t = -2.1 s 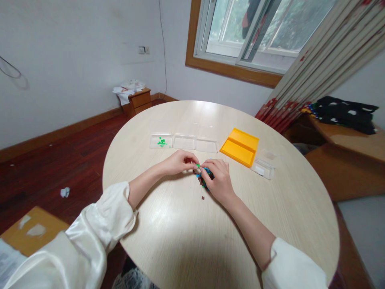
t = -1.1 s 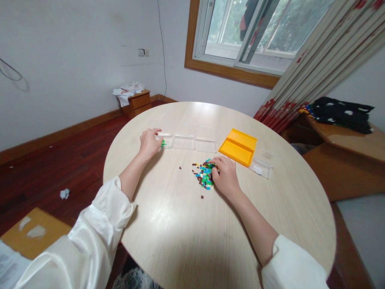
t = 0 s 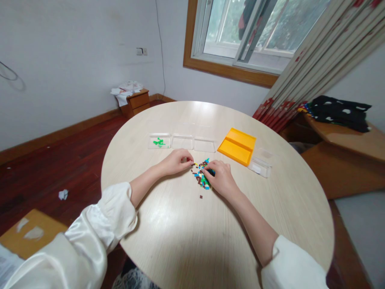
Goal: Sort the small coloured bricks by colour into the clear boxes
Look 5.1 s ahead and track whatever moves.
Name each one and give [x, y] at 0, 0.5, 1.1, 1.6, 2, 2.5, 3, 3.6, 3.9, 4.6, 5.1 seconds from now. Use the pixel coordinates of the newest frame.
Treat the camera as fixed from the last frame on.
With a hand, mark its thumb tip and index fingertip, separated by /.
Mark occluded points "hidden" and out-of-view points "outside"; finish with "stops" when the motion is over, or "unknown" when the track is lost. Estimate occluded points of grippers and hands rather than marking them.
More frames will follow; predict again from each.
small green brick: hidden hidden hidden hidden hidden hidden hidden hidden [210, 162] [201, 165] [183, 144]
left hand: [193, 163]/[193, 165] [195, 165]/[195, 167] [200, 166]/[200, 166] [193, 163]/[192, 165] [193, 164]/[195, 164] [195, 163]/[197, 163] [183, 148]/[183, 150] [163, 139]/[165, 134] [187, 151]/[189, 147] [202, 167]/[203, 166] [182, 145]/[182, 146]
right hand: [204, 170]/[204, 173] [205, 167]/[204, 172] [206, 163]/[204, 167] [214, 167]/[210, 168] [212, 167]/[212, 170] [214, 168]/[212, 169] [214, 169]/[211, 169] [216, 165]/[213, 166] [211, 164]/[210, 164] [204, 166]/[204, 167] [209, 166]/[204, 160]

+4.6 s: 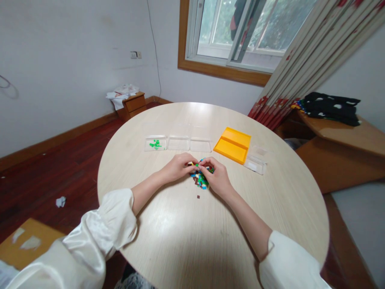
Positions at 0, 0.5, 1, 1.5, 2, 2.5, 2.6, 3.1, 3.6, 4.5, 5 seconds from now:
small green brick: [197, 165] [178, 145] hidden hidden hidden hidden hidden hidden hidden hidden hidden
small green brick: hidden hidden hidden hidden [200, 164] [195, 162] [191, 157] [157, 136] hidden hidden hidden
left hand: [198, 167]/[199, 166] [178, 146]/[178, 147] [153, 139]/[153, 140] [156, 137]/[156, 137] [194, 162]/[194, 160] [193, 163]/[193, 164] [190, 159]/[189, 160] [154, 137]/[156, 139] [152, 141]/[153, 141] [183, 150]/[183, 152] [198, 166]/[201, 166]
right hand: [199, 166]/[200, 166] [205, 166]/[200, 160] [206, 165]/[203, 166] [207, 164]/[205, 165] [203, 165]/[200, 165] [206, 164]/[202, 163] [212, 162]/[207, 161] [217, 167]/[212, 168] [215, 170]/[213, 171] [213, 165]/[210, 165] [203, 167]/[198, 167]

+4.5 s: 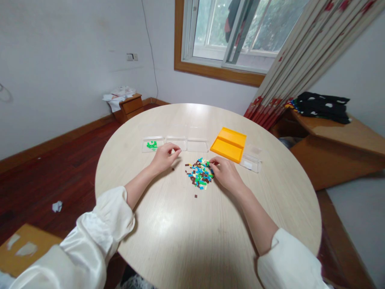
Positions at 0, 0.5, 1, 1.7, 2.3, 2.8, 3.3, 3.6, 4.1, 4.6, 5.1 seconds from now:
small green brick: hidden [196, 165] [189, 158] [189, 161] [191, 164] [192, 165] [170, 149] [159, 140] hidden hidden hidden
left hand: [180, 151]/[180, 153] [195, 167]/[198, 167] [187, 159]/[191, 160] [190, 164]/[192, 162] [194, 167]/[194, 166] [195, 168]/[197, 167] [190, 160]/[191, 161] [162, 141]/[164, 140] [150, 142]/[151, 142] [156, 141]/[157, 141] [182, 156]/[182, 157]
right hand: [210, 164]/[207, 165] [200, 167]/[195, 167] [206, 168]/[205, 170] [205, 165]/[203, 166] [200, 167]/[200, 167] [198, 167]/[199, 167] [200, 166]/[200, 166] [203, 173]/[200, 175] [201, 175]/[199, 176] [203, 172]/[202, 175] [203, 167]/[200, 168]

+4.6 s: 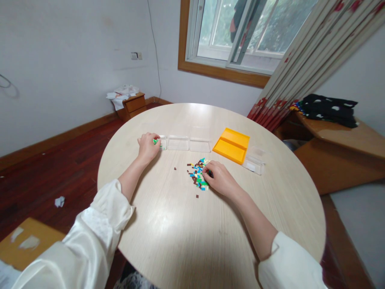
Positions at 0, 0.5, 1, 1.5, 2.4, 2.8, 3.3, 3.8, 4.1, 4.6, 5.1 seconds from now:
small green brick: hidden hidden [198, 168] [190, 158] [190, 159] [189, 158] [155, 140] hidden hidden hidden hidden
small green brick: hidden hidden hidden hidden hidden hidden hidden hidden [206, 163] [200, 163] [155, 140]
left hand: [158, 140]/[160, 140] [185, 155]/[184, 157] [197, 169]/[197, 169] [188, 159]/[189, 161] [188, 159]/[188, 161] [186, 159]/[187, 160] [158, 140]/[161, 139] [162, 140]/[164, 140] [190, 156]/[190, 155] [198, 165]/[198, 165] [158, 140]/[158, 139]
right hand: [205, 172]/[204, 176] [205, 167]/[202, 169] [202, 169]/[198, 169] [213, 164]/[207, 161] [208, 167]/[206, 169] [209, 166]/[207, 169] [208, 168]/[206, 170] [209, 166]/[207, 167] [206, 163]/[207, 165] [203, 164]/[204, 163] [211, 168]/[203, 168]

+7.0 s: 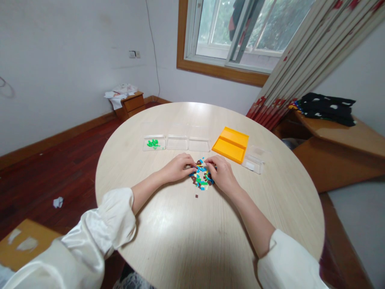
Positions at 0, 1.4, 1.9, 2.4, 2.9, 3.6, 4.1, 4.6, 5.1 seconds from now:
long green brick: hidden [203, 183] [202, 183] [202, 182] [203, 182] [197, 166] [191, 156] [154, 135] hidden
left hand: [196, 170]/[197, 171] [149, 136]/[149, 140] [146, 139]/[146, 141] [149, 140]/[149, 141] [149, 140]/[148, 142] [196, 162]/[192, 169] [188, 156]/[187, 160] [150, 135]/[151, 139] [146, 137]/[147, 141]
right hand: [207, 164]/[203, 165] [208, 184]/[206, 184] [205, 184]/[204, 184] [207, 181]/[205, 184] [207, 181]/[206, 182] [201, 168]/[198, 168] [201, 170]/[199, 171] [199, 181]/[197, 184] [202, 173]/[200, 175]

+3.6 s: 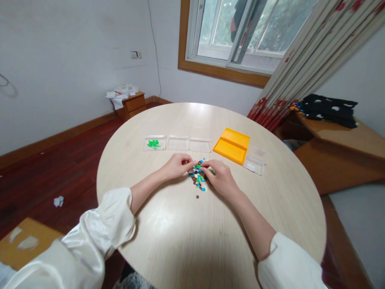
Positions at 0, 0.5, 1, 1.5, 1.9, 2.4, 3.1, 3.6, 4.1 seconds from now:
long green brick: [198, 167] [192, 157] [155, 135] hidden hidden hidden hidden hidden hidden
small green brick: hidden hidden hidden hidden hidden [198, 168] [172, 151] [156, 141] hidden
left hand: [197, 163]/[192, 170] [189, 156]/[188, 161] [151, 135]/[152, 140] [147, 137]/[148, 141] [152, 137]/[150, 142] [195, 166]/[196, 166] [193, 164]/[195, 164] [162, 139]/[163, 139] [155, 140]/[157, 138]
right hand: [202, 168]/[199, 169] [202, 171]/[200, 171] [199, 182]/[197, 185] [203, 173]/[201, 176] [203, 172]/[200, 175] [202, 172]/[201, 167] [202, 173]/[203, 173] [203, 180]/[202, 184] [205, 171]/[204, 175]

